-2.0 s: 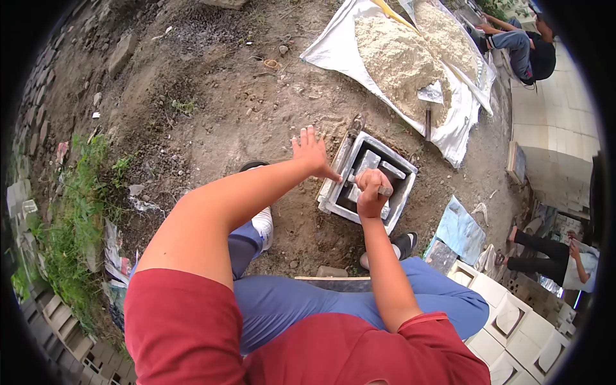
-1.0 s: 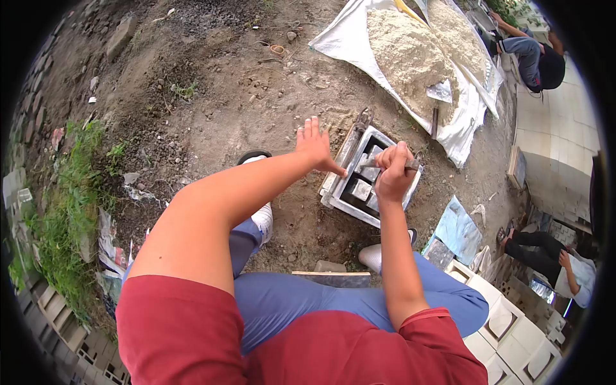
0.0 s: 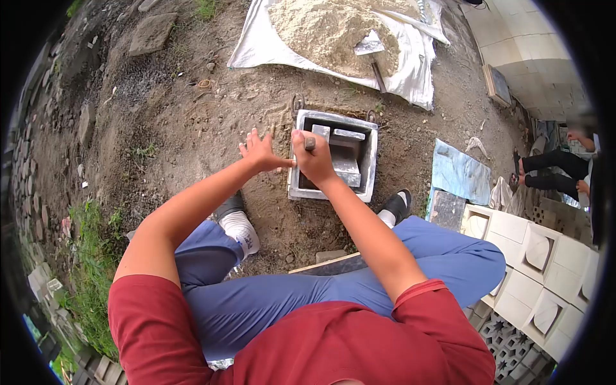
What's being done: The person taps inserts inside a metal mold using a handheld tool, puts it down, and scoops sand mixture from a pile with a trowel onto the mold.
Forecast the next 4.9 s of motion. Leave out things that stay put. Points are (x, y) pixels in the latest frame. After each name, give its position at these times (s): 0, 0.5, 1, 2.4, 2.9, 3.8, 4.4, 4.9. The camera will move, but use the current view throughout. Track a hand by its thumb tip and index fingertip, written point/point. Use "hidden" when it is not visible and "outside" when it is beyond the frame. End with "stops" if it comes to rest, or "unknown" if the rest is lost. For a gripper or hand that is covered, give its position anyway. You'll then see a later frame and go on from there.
metal tamping tool with handle: (309, 145) (317, 136) (325, 150) (316, 166) (321, 158) (331, 160) (329, 162) (325, 154)
right hand: (294, 133)/(297, 147) (304, 121)/(306, 137) (313, 135)/(311, 152) (305, 151)/(306, 166) (310, 142)/(309, 160) (328, 137)/(323, 160) (326, 137)/(320, 161) (322, 131)/(316, 154)

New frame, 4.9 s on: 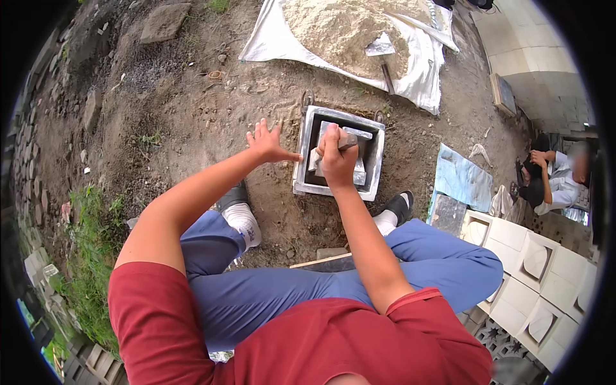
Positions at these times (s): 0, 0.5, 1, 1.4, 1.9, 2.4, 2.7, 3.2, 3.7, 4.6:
metal tamping tool with handle: (334, 149) (334, 145) (338, 142) (329, 167) (329, 162) (339, 159) (337, 158) (332, 161) (330, 163) (339, 178)
right hand: (333, 126)/(326, 148) (323, 129)/(319, 147) (328, 126)/(322, 145) (319, 146)/(317, 160) (320, 146)/(317, 161) (328, 140)/(324, 158) (327, 141)/(321, 161) (322, 144)/(316, 162) (318, 147)/(316, 164) (322, 169)/(329, 182)

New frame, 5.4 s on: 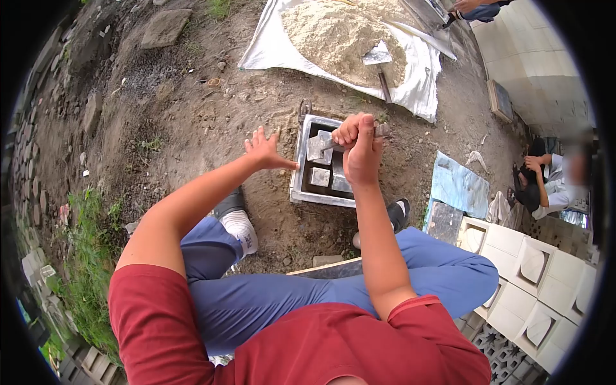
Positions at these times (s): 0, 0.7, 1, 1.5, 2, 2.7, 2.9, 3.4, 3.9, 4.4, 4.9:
metal tamping tool with handle: (347, 141) (332, 134) (332, 126) (331, 135) (333, 138) (327, 142) (334, 135) (317, 142) (330, 143) (333, 144) (343, 137)
right hand: (368, 114)/(355, 137) (326, 111)/(329, 136) (315, 103)/(320, 132) (318, 118)/(321, 138) (322, 119)/(321, 137) (315, 125)/(318, 144) (326, 114)/(326, 140) (304, 125)/(309, 142) (319, 126)/(319, 143) (323, 126)/(323, 144) (339, 114)/(335, 140)

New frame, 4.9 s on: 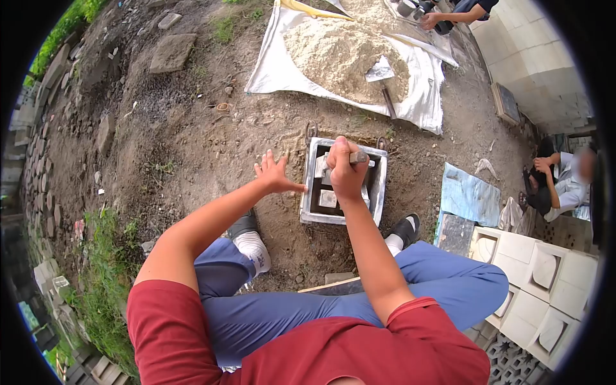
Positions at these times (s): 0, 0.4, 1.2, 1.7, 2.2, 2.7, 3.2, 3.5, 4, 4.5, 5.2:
metal tamping tool with handle: (345, 162) (341, 161) (336, 161) (333, 166) (333, 172) (331, 173) (339, 174) (330, 180) (324, 178) (323, 171) (337, 159)
right hand: (340, 139)/(338, 165) (331, 143)/(331, 164) (322, 148)/(324, 167) (322, 149)/(321, 170) (320, 158)/(320, 179) (316, 156)/(319, 178) (324, 156)/(324, 176) (317, 164)/(320, 179) (311, 165)/(316, 180) (309, 159)/(313, 176) (321, 141)/(324, 163)

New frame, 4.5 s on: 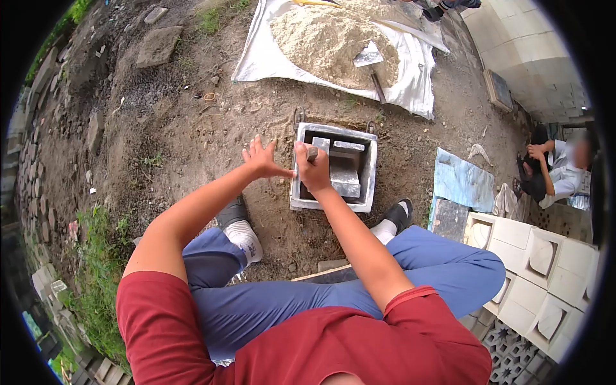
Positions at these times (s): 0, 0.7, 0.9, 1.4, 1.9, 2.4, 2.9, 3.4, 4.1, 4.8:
metal tamping tool with handle: (311, 155) (324, 142) (322, 163) (324, 166) (319, 160) (327, 164) (320, 170) (322, 177) (321, 172) (317, 183)
right hand: (296, 143)/(301, 161) (306, 124)/(310, 146) (306, 147)/(311, 162) (311, 148)/(315, 170) (301, 148)/(307, 170) (316, 141)/(315, 168) (307, 155)/(307, 176) (311, 161)/(313, 182) (308, 158)/(308, 176) (299, 173)/(303, 188)

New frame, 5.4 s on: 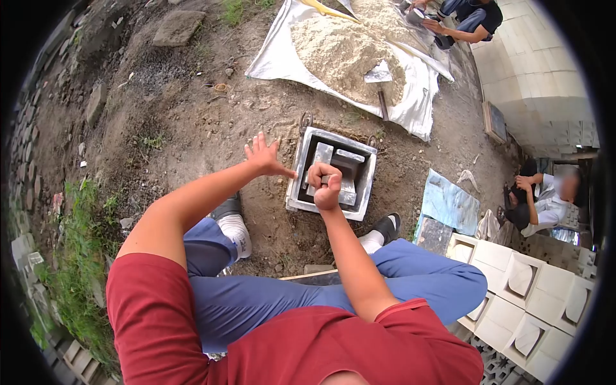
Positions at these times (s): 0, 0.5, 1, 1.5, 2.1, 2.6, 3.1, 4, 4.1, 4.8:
metal tamping tool with handle: (320, 181) (320, 176) (318, 178) (313, 181) (311, 181) (316, 185) (318, 180) (328, 176) (333, 177) (321, 191)
right hand: (337, 171)/(319, 183) (343, 159)/(335, 177) (338, 162)/(330, 179) (327, 160)/(320, 176) (323, 161)/(317, 180) (332, 166)/(323, 184) (332, 157)/(324, 174) (341, 149)/(333, 166) (352, 145)/(342, 163) (336, 170)/(326, 185)

